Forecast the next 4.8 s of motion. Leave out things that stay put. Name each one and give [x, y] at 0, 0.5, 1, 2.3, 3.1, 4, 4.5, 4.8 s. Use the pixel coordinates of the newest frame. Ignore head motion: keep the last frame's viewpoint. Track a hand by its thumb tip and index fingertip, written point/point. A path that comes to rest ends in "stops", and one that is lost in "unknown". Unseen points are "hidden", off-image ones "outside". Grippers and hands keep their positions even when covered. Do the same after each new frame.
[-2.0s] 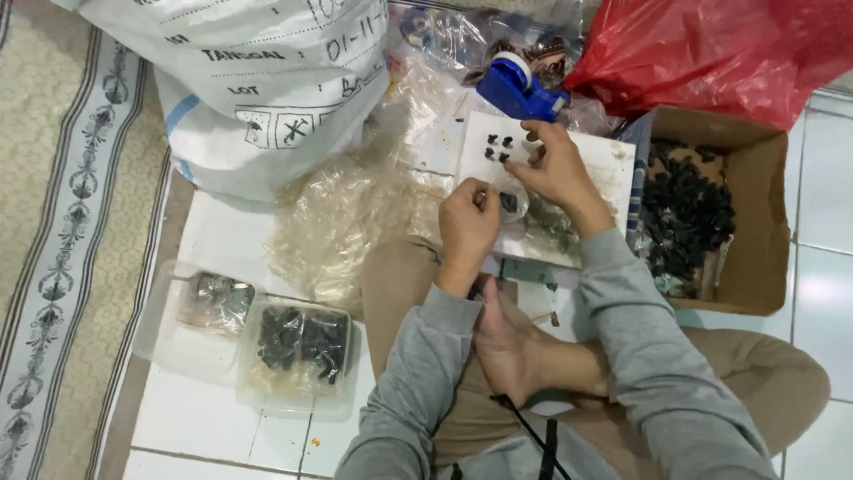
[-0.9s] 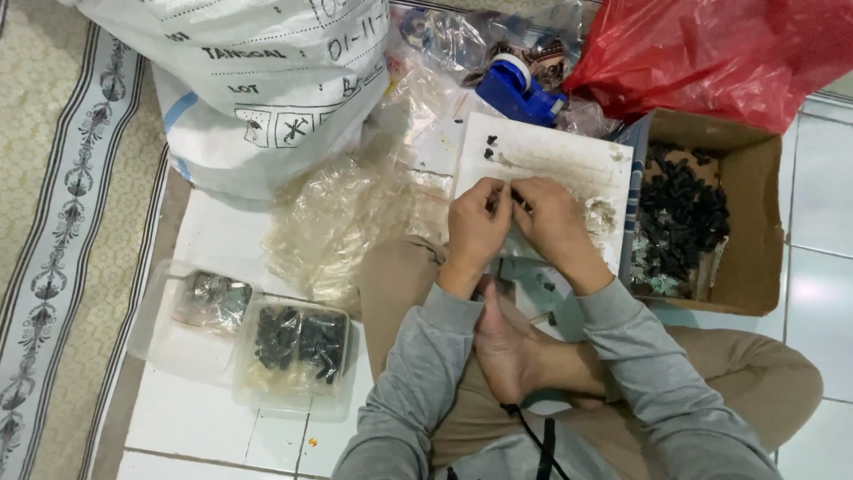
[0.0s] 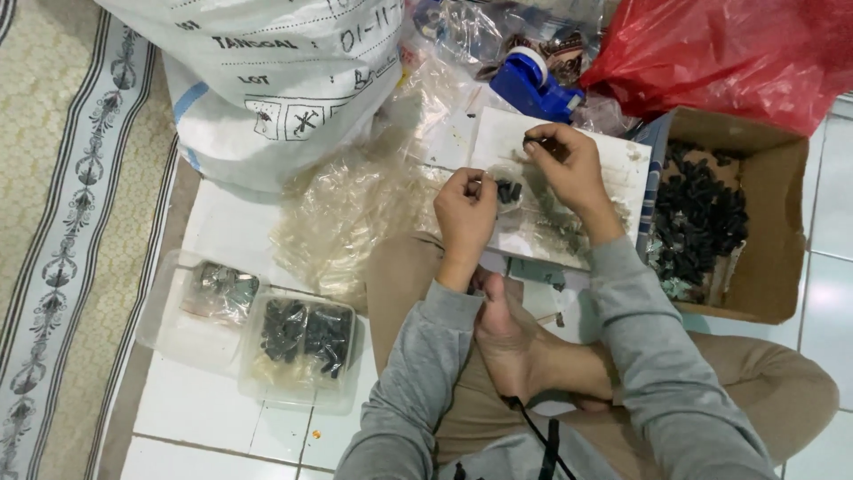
clear plastic bag of black parts: [507, 192] [512, 194] [544, 223] [568, 203] [592, 196] [580, 201] [576, 190] [592, 195]
pair of small black parts: [530, 140] [525, 161] hidden hidden hidden hidden hidden hidden
left hand: [484, 179]/[489, 182] [497, 181]/[501, 184] [533, 219]/[525, 211] [575, 247]/[578, 229] [586, 249]/[585, 217] [565, 282]/[569, 230] [551, 161]/[540, 149] [597, 179]/[599, 138]
right hand: [529, 146]/[529, 133] [522, 184]/[525, 154] [547, 209]/[548, 200] [591, 232]/[596, 231] [585, 238]/[591, 228] [587, 256]/[579, 238] [584, 257]/[576, 243] [581, 254]/[572, 238]

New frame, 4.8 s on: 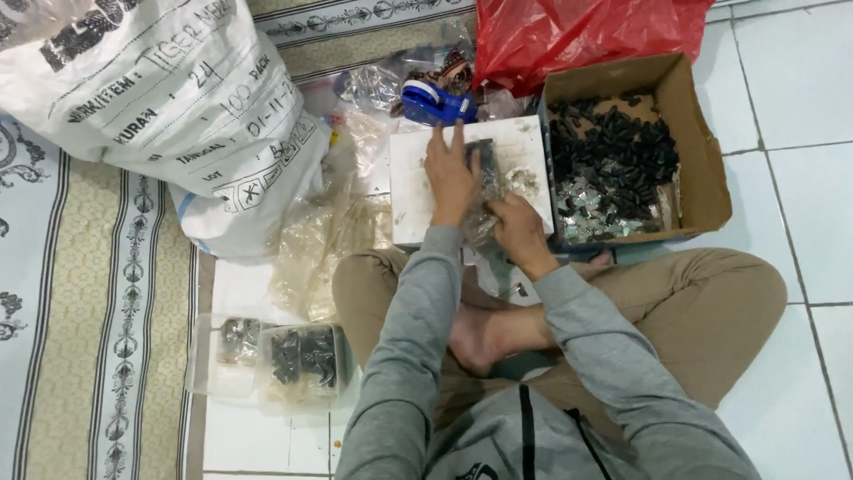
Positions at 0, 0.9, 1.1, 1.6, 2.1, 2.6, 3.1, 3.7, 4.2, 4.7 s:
clear plastic bag of black parts: [481, 167] [471, 165] [471, 165] [462, 163] [462, 167] [458, 171] stops
left hand: [475, 153]/[459, 120] [482, 170]/[474, 138] [480, 168]/[472, 136] [488, 253]/[483, 230] [470, 240]/[468, 236] [463, 253]/[469, 233] [468, 229]/[470, 227] [470, 244]/[465, 222] [464, 225]/[469, 215] [457, 207]/[459, 207]
right hand: [499, 220]/[487, 209] [510, 213]/[493, 199] [510, 216]/[499, 204] [505, 235]/[499, 213] [498, 232]/[492, 227] [499, 248]/[489, 232] [496, 214]/[491, 209] [482, 235]/[485, 214] [486, 220]/[485, 213] [483, 194]/[482, 198]

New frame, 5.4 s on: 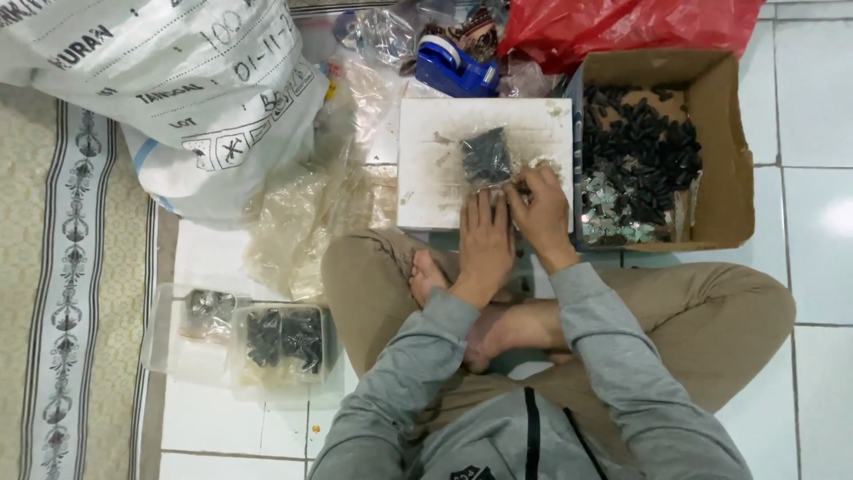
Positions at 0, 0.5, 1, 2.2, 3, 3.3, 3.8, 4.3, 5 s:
strip of clear tape: hidden hidden hidden [492, 66] [512, 145] [498, 178] [489, 171] [493, 178] [492, 179]
left hand: [509, 227]/[502, 197] [529, 226]/[505, 192] [532, 226]/[505, 187] [530, 230]/[504, 183] [528, 230]/[500, 189] [527, 234]/[502, 198] [511, 225]/[498, 191] [508, 225]/[497, 195] [491, 195]/[495, 183]
right hand: [507, 187]/[515, 181] [521, 90]/[522, 85] [475, 57]/[470, 45] [496, 73]/[499, 41] [516, 144]/[536, 101] [500, 185]/[517, 152] [493, 176]/[506, 148] [495, 180]/[522, 153] [500, 191]/[514, 141]

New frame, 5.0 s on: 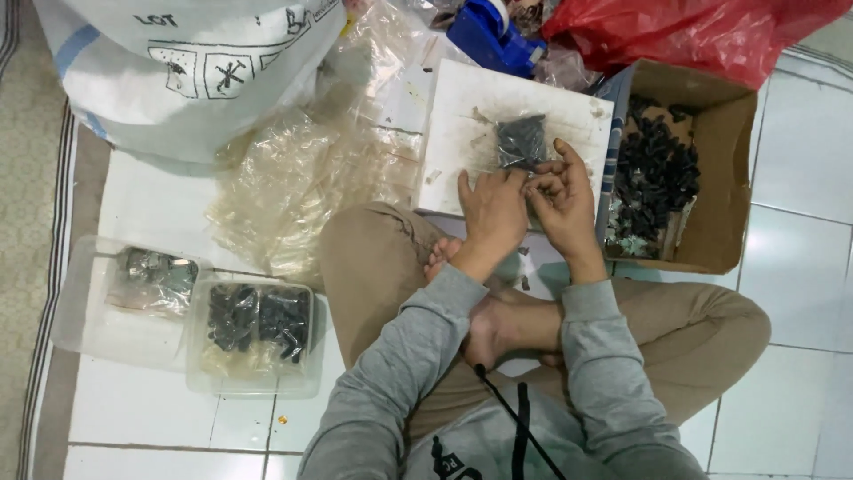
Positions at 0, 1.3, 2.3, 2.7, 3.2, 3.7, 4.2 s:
clear plastic bag of black parts: [521, 143] [522, 142] [527, 148] [546, 157] [596, 224] [590, 222] [597, 200]
strip of clear tape: [525, 176] [525, 177] [543, 185] [555, 198] hidden hidden hidden
left hand: [519, 193]/[524, 180] [511, 192]/[511, 163] [524, 208]/[523, 191] [526, 196]/[530, 191] [553, 192]/[537, 182] [541, 201]/[528, 197] [547, 221]/[553, 179]
right hand: [531, 191]/[562, 141] [536, 177]/[549, 154] [552, 183]/[577, 163] [575, 203]/[583, 192] [572, 207]/[571, 193] [580, 199]/[584, 188] [545, 221]/[556, 187]

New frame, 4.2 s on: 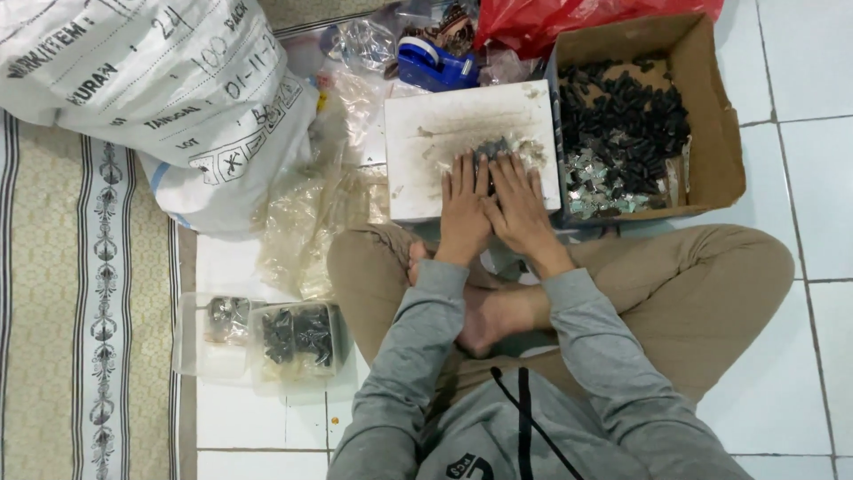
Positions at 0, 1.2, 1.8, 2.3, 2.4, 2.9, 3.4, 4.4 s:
clear plastic bag of black parts: [489, 160] [492, 186] [366, 259] [279, 349] [285, 341] [287, 325] [299, 340] [299, 340]
left hand: [495, 195]/[486, 157] [465, 196]/[453, 181] [332, 292]/[309, 274] [282, 374]/[242, 363] [306, 362]/[262, 355] [309, 346]/[261, 339] [510, 229]/[514, 210] [641, 169]/[642, 159]
right hand: [484, 195]/[490, 163] [525, 172]/[524, 168] [369, 245]/[363, 218] [268, 366]/[245, 348] [283, 377]/[264, 343] [283, 341]/[272, 312] [653, 147]/[658, 131] [670, 161]/[658, 157]

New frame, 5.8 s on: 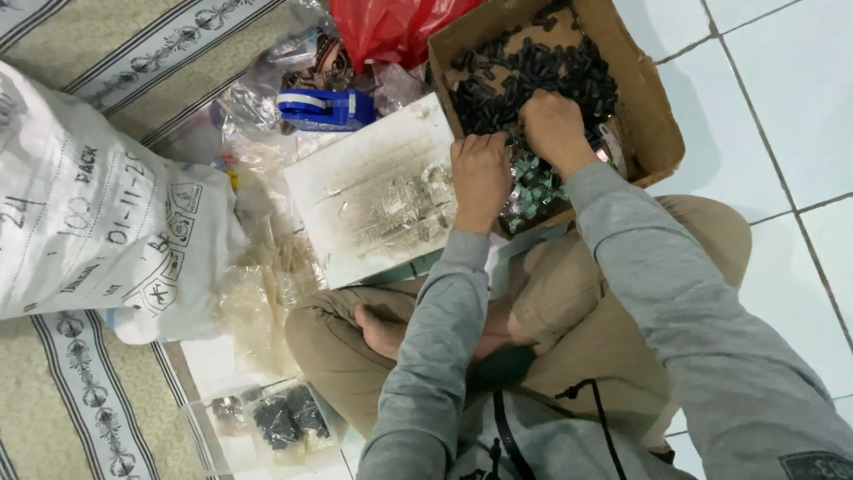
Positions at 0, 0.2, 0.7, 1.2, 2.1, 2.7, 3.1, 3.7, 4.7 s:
small black plastic clip: hidden hidden hidden hidden hidden [469, 150] [387, 208] [399, 201] [398, 194]
small dark clip part: hidden hidden hidden hidden [527, 103] [491, 121] [409, 193] stops
left hand: [501, 150]/[505, 144] [502, 148]/[502, 141] [497, 149]/[500, 148] [490, 150]/[495, 151] [492, 135]/[497, 137] [464, 156]/[466, 145] [387, 218]/[385, 207] [396, 203]/[395, 194] [395, 197]/[397, 188]
right hand: [545, 124]/[535, 132] [526, 116]/[530, 125] [521, 124]/[522, 120] [514, 119]/[522, 123] [531, 112]/[531, 98] [503, 123]/[494, 114] [415, 193]/[408, 183] [408, 196]/[405, 189] [407, 195]/[403, 189]

